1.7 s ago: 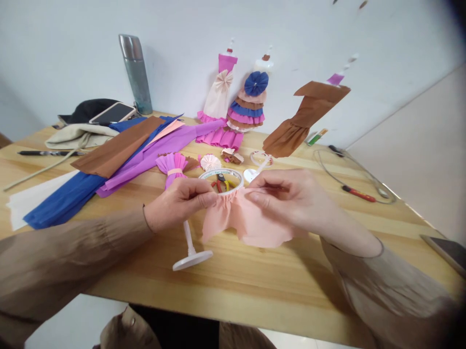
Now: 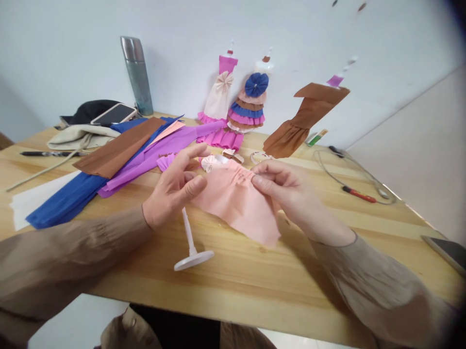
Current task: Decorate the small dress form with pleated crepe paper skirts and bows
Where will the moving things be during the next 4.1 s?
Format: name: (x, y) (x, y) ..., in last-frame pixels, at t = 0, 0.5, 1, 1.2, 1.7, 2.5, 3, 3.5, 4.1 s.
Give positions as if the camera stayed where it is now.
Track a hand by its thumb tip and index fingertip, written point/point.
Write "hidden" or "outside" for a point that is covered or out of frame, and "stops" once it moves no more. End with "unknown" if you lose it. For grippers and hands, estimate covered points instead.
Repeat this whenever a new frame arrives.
peach pleated crepe paper skirt: (237, 201) (231, 186) (232, 188) (237, 197) (252, 228) (241, 219) (244, 220) (236, 218) (245, 221)
left hand: (210, 178)/(209, 151) (232, 209)/(215, 216) (226, 196)/(210, 205) (190, 152)/(200, 169) (222, 202)/(215, 217) (218, 196)/(212, 209) stops
right hand: (249, 179)/(252, 183) (252, 166)/(256, 171) (251, 167)/(254, 172) (251, 175)/(255, 179) (248, 198)/(242, 205) (254, 198)/(255, 204) (251, 197)/(254, 203) (252, 199)/(254, 205) (245, 199)/(251, 206)

